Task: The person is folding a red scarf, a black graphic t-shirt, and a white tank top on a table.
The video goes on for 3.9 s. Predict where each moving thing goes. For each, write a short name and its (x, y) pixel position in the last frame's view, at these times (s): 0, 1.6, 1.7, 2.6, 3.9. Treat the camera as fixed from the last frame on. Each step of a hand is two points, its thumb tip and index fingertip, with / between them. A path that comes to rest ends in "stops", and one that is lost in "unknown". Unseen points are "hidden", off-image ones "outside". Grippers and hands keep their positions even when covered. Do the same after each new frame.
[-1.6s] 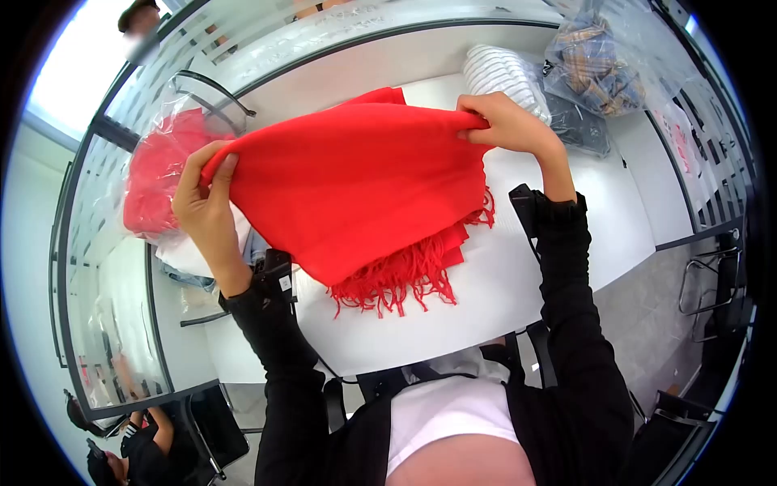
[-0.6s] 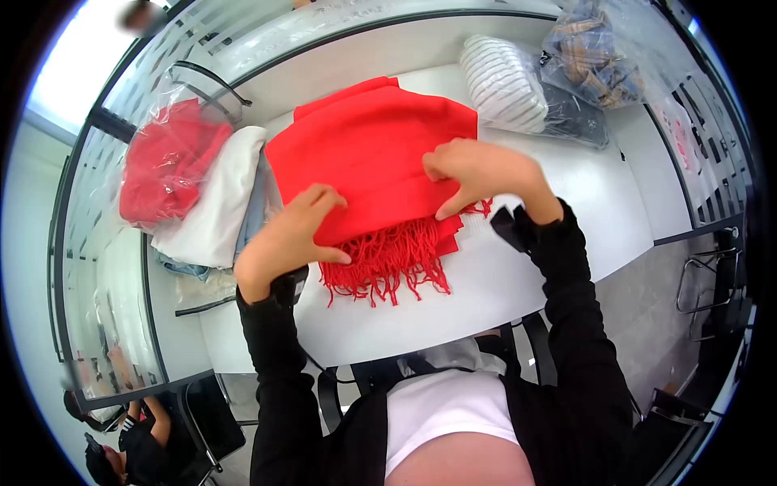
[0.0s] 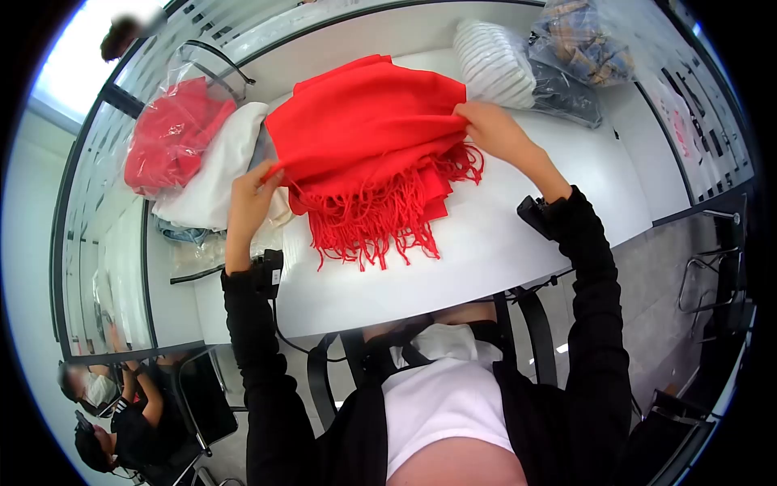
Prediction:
red fringed scarf: (370, 134) hidden (364, 146) (402, 193) (289, 194)

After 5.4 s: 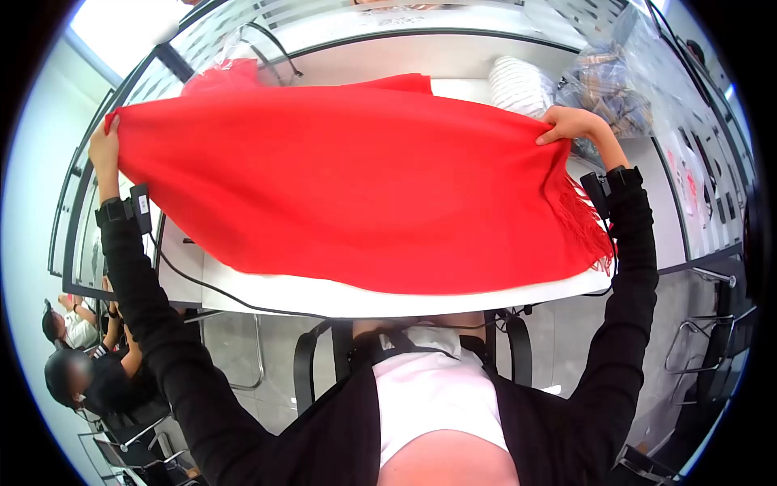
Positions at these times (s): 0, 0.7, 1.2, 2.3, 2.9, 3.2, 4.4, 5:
red fringed scarf: (358, 188) (382, 189) (424, 222) (451, 247) (458, 240) (460, 241) (437, 255) (445, 240)
left hand: (115, 116)/(112, 118) (113, 134)/(109, 135) (335, 126)/(353, 101) (485, 207)/(489, 197) (488, 189)/(485, 179) (491, 186)/(478, 183) (467, 235)/(463, 213) (370, 246)/(359, 223)
right hand: (541, 143)/(542, 138) (593, 163)/(598, 159) (531, 137)/(523, 121) (500, 168)/(493, 144) (506, 177)/(507, 158) (510, 179)/(512, 167) (498, 219)/(497, 200) (600, 223)/(594, 211)

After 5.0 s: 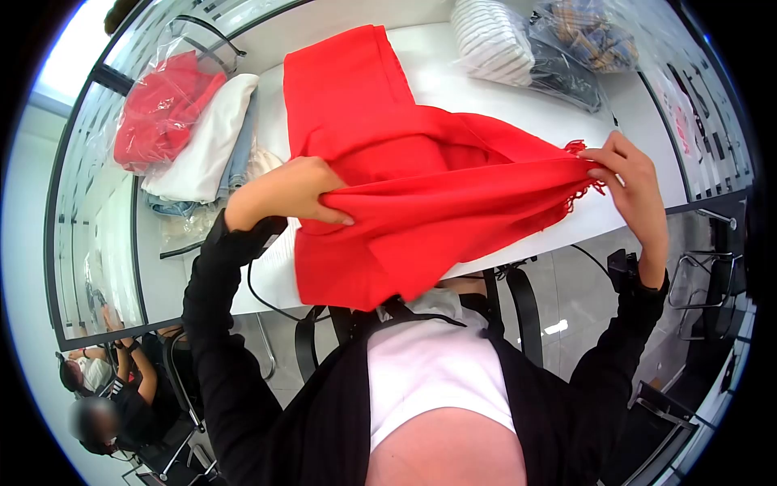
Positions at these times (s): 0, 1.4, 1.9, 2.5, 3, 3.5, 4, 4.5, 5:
red fringed scarf: (425, 207) (445, 122) (400, 94) (361, 27) (377, 160) (363, 179) (387, 205) (390, 212) (404, 173)
left hand: (343, 225)/(326, 201) (247, 181)/(240, 167) (149, 149)/(147, 119) unknown

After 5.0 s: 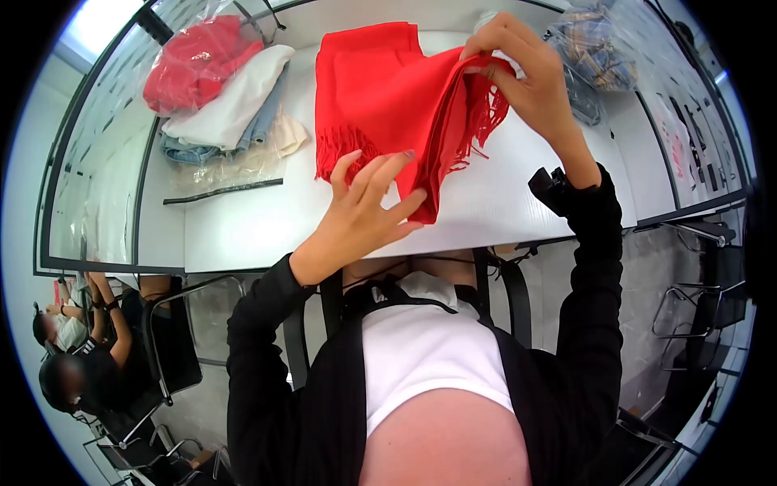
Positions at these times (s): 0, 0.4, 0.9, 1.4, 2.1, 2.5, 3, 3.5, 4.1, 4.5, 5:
red fringed scarf: (437, 115) (436, 116) (411, 34) outside (387, 83) (385, 127) (396, 113) (394, 113) (396, 64) (382, 92) (405, 119)
red fringed scarf: (362, 85) (362, 85) (362, 85) (362, 85) (362, 85) (362, 85) (362, 85) (362, 85) (362, 85) (362, 85) (390, 175)
right hand: (481, 60)/(474, 52) (500, 36)/(495, 25) unknown

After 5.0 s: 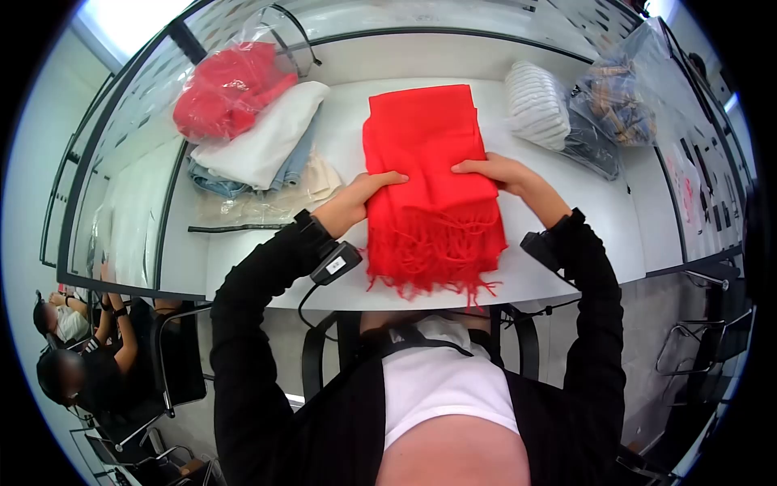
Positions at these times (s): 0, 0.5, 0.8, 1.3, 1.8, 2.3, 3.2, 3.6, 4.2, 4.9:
red fringed scarf: (435, 170) (41, 115) (115, 183) stops
clear zip bag with striped and white clothes: (559, 119) (559, 119) (559, 119) (559, 119) (559, 119) (553, 113) (414, 153) (410, 152) (416, 160) (420, 155)
black graphic t-shirt: (590, 146) (590, 146) (590, 146) (590, 146) (590, 146) (590, 146) (404, 162) stops
left hand: (405, 175)/(410, 174) (160, 61)/(163, 45) (323, 93)/(333, 94) (419, 116)/(423, 122) (412, 118)/(417, 123) (514, 123)/(496, 130) (365, 116)/(353, 102) (349, 235)/(339, 188) (353, 238)/(356, 236) (357, 243)/(358, 253)
right hand: (453, 168)/(453, 166) (510, 47)/(478, 53) (504, 154)/(493, 159) (548, 153)/(545, 160) (621, 100)/(617, 96) (578, 106)/(574, 88) (535, 139)/(533, 124) (499, 211)/(495, 203) (397, 254)/(394, 239) (376, 246)/(369, 237)

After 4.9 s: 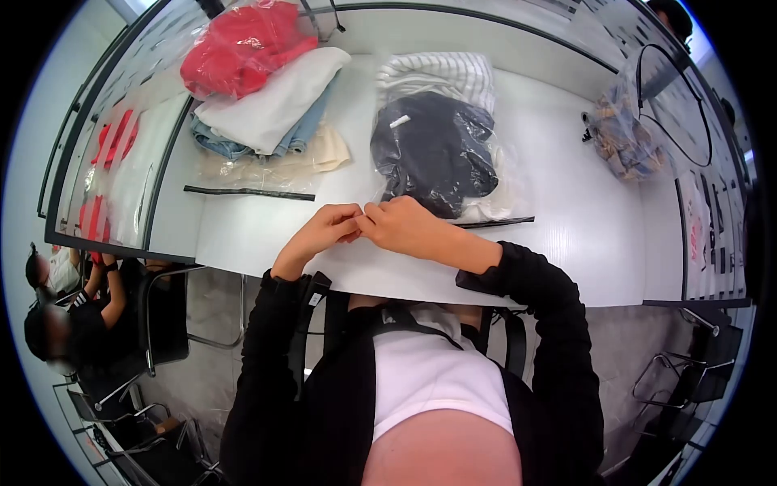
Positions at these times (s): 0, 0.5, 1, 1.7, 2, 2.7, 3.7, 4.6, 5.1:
clear zip bag with striped and white clothes: (439, 140) (432, 134) (419, 135) (413, 117) (420, 122) (581, 132) stops
black graphic t-shirt: (432, 152) (432, 152) (432, 152) (432, 152) (409, 121) (434, 100) (404, 156) (440, 142) (430, 136)
left hand: (358, 223)/(359, 234) (330, 196)/(322, 211) (313, 188)/(306, 207) (357, 193)/(349, 150) (388, 160)/(388, 111) (324, 63)/(332, 42) (359, 155)/(361, 135) (324, 177)/(330, 152) (320, 112)/(300, 76)
right hand: (378, 229)/(372, 219) (408, 222)/(409, 219) (499, 225)/(507, 215) (424, 82)/(405, 48) (434, 83)/(406, 61) (612, 135)/(600, 105) (458, 192)/(451, 121) (551, 151)/(552, 168) (458, 159)/(438, 125)

